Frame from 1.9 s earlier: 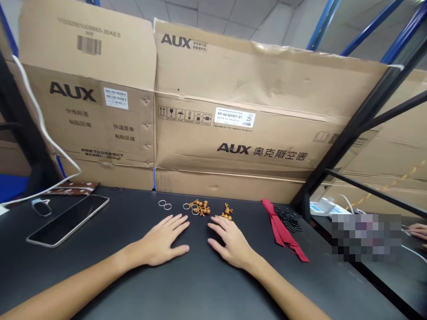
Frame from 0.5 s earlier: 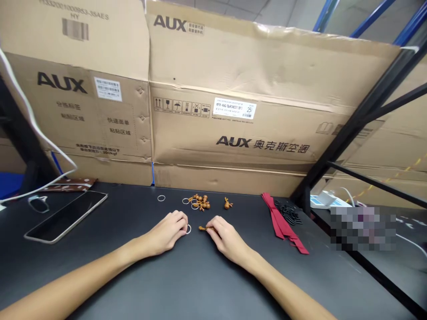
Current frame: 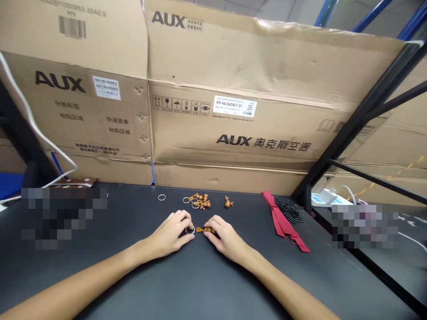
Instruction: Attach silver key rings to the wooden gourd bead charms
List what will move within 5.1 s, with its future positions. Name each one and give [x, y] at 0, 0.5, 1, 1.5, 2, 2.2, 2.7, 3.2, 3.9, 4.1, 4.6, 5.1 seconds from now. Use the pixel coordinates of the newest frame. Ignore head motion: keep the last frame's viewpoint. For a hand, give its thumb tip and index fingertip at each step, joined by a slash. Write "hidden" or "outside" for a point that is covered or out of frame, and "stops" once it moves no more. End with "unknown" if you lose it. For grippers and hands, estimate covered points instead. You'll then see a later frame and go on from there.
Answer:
wooden gourd bead charm: [206, 230] [206, 230] [206, 229] [206, 227] [204, 224] [203, 224] [201, 228] [198, 228] [201, 234] stops
right hand: [207, 233]/[203, 231] [207, 232]/[204, 231] [207, 232]/[203, 227] [208, 230]/[208, 230] [205, 228]/[207, 228] [203, 228]/[207, 229] [202, 235]/[204, 234] [203, 236]/[202, 240] [203, 238]/[205, 241] [204, 236]/[207, 237] stops

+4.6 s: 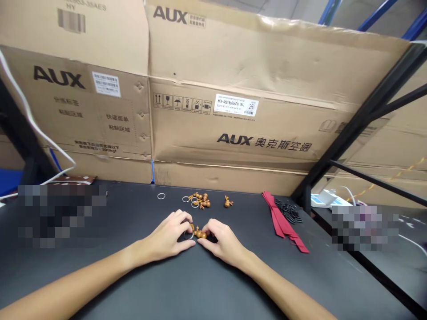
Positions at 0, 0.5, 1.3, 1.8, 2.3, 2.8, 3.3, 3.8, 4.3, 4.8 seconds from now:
silver key ring: [189, 234] [191, 233] [192, 230] [191, 231] [191, 233] [190, 232] [191, 231] [192, 231] [187, 205] [187, 205]
wooden gourd bead charm: [200, 234] [201, 233] [203, 229] [201, 232] [200, 234] [199, 234] [201, 232] [205, 228] [196, 211] [196, 211]
left hand: [192, 240]/[190, 236] [192, 237]/[191, 237] [191, 235]/[191, 236] [191, 235]/[190, 237] [191, 235]/[189, 238] [190, 233]/[188, 238] [190, 233]/[189, 239] [191, 232]/[189, 236] [187, 227]/[185, 205] [189, 240]/[187, 214]
right hand: [201, 240]/[204, 238] [203, 237]/[206, 237] [204, 232]/[208, 234] [202, 236]/[206, 237] [201, 237]/[206, 238] [201, 238]/[206, 239] [203, 234]/[207, 236] [205, 230]/[209, 232] [210, 223]/[211, 216] [203, 245]/[202, 218]

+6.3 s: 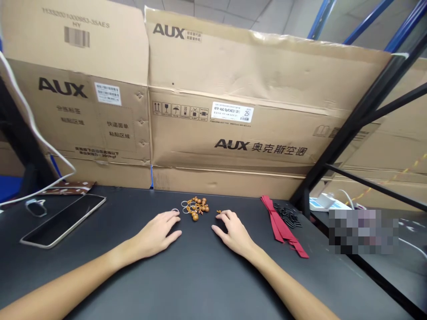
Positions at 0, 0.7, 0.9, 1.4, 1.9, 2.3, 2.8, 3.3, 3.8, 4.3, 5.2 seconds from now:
silver key ring: [175, 212] [186, 240] [187, 238] [184, 237] [184, 233] [187, 234] [188, 238] [191, 243] [190, 244] [192, 242] [191, 238]
wooden gourd bead charm: [221, 212] [209, 235] [207, 236] [211, 236] [204, 236] [203, 236] [202, 243] stops
left hand: [180, 232]/[182, 222] [185, 243]/[187, 246] [185, 240]/[187, 245] [183, 236]/[181, 245] [184, 234]/[182, 242] [186, 230]/[184, 241] [189, 234]/[185, 244] [190, 240]/[187, 250] [190, 240]/[187, 249] [191, 242]/[188, 250] [188, 240]/[188, 245]
right hand: [215, 226]/[215, 220] [207, 237]/[206, 235] [207, 238]/[203, 235] [210, 240]/[211, 237] [209, 235]/[207, 239] [205, 235]/[205, 240] [198, 250]/[198, 243] [196, 249]/[200, 246] [197, 248]/[199, 246] stops

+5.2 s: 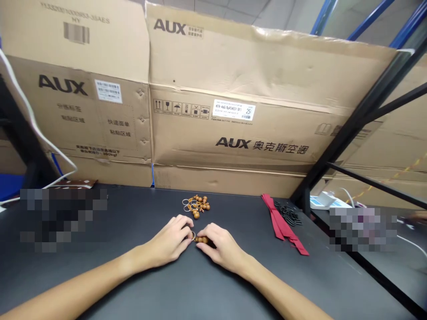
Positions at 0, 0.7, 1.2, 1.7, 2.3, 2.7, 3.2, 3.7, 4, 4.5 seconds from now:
silver key ring: [192, 236] [193, 238] [191, 236] [192, 237] [193, 236] [192, 236] [191, 236] [191, 238] [192, 237] [192, 221]
wooden gourd bead charm: [202, 239] [204, 237] [201, 240] [200, 242] [203, 234] [201, 236] [200, 237] [200, 238] [201, 235] [203, 221]
left hand: [189, 237]/[189, 243] [191, 242]/[189, 243] [189, 237]/[188, 243] [189, 238]/[188, 243] [189, 237]/[190, 243] [189, 236]/[190, 242] [189, 237]/[190, 243] [189, 238]/[190, 244] [191, 240]/[190, 245] [187, 230]/[192, 222]
right hand: [199, 244]/[198, 240] [205, 241]/[203, 239] [200, 244]/[200, 241] [200, 244]/[202, 243] [204, 237]/[206, 236] [203, 239]/[205, 239] [202, 240]/[204, 240] [202, 239]/[204, 238] [203, 237]/[204, 236] [209, 224]/[207, 219]

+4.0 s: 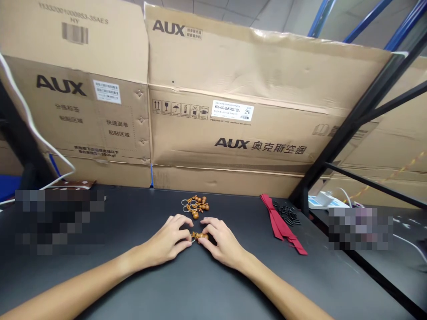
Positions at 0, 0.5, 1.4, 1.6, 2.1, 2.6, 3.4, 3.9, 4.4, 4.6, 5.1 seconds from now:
silver key ring: [191, 237] [191, 221] [190, 219] [190, 219] [190, 219] [190, 219] [191, 223] [192, 232] [190, 235] stops
wooden gourd bead charm: [200, 236] [203, 221] [200, 219] [200, 219] [200, 219] [200, 219] [201, 221] [204, 232] [201, 238] [203, 235] [201, 238]
left hand: [190, 240]/[189, 246] [186, 231]/[191, 222] [180, 226]/[177, 207] [180, 225]/[178, 207] [181, 225]/[178, 207] [181, 226]/[179, 208] [184, 238]/[193, 228] [182, 243]/[194, 238] [188, 237]/[188, 242] stops
right hand: [202, 238]/[203, 236] [209, 225]/[207, 219] [213, 225]/[215, 208] [213, 224]/[216, 208] [213, 224]/[216, 208] [213, 224]/[216, 209] [206, 235]/[205, 219] [206, 235]/[203, 230] [201, 242]/[198, 239] [204, 237]/[202, 235] [202, 241]/[201, 240]

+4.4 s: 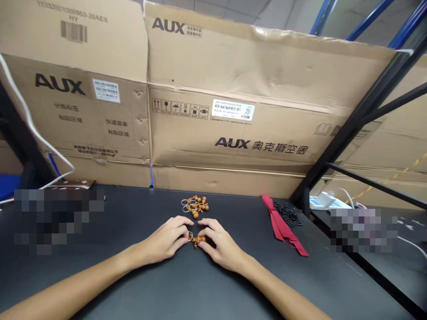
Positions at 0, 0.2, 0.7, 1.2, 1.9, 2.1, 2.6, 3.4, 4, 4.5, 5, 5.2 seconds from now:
silver key ring: [185, 208] [185, 208] [185, 208] [185, 208] [185, 208] [185, 208] [185, 208] [187, 211] [196, 250] [190, 243] stops
wooden gourd bead charm: [195, 213] [195, 213] [195, 213] [195, 213] [195, 213] [195, 213] [195, 213] [195, 213] [199, 240] stops
silver key ring: [189, 236] [189, 238] [190, 238] [190, 238] [191, 241] [190, 240] [188, 238] [178, 224] [172, 215] stops
wooden gourd bead charm: [200, 239] [202, 235] [200, 239] [199, 240] [201, 237] [199, 243] [205, 230] hidden hidden [218, 220] stops
left hand: [187, 238]/[187, 243] [186, 238]/[187, 244] [186, 238]/[188, 244] [187, 238]/[187, 244] [187, 241]/[187, 247] [188, 245]/[188, 246] [187, 239]/[186, 244] [181, 222]/[186, 216] [181, 246]/[195, 256] [189, 244]/[190, 247] [189, 247]/[189, 246] [188, 242]/[189, 247]
right hand: [200, 243]/[198, 240] [203, 237]/[202, 235] [201, 241]/[200, 240] [200, 243]/[199, 242] [202, 239]/[202, 238] [199, 246]/[200, 246] [207, 232]/[207, 232] [203, 233]/[200, 220] [204, 241]/[197, 234] [198, 250]/[196, 245] [201, 244]/[200, 242] [200, 245]/[200, 244]

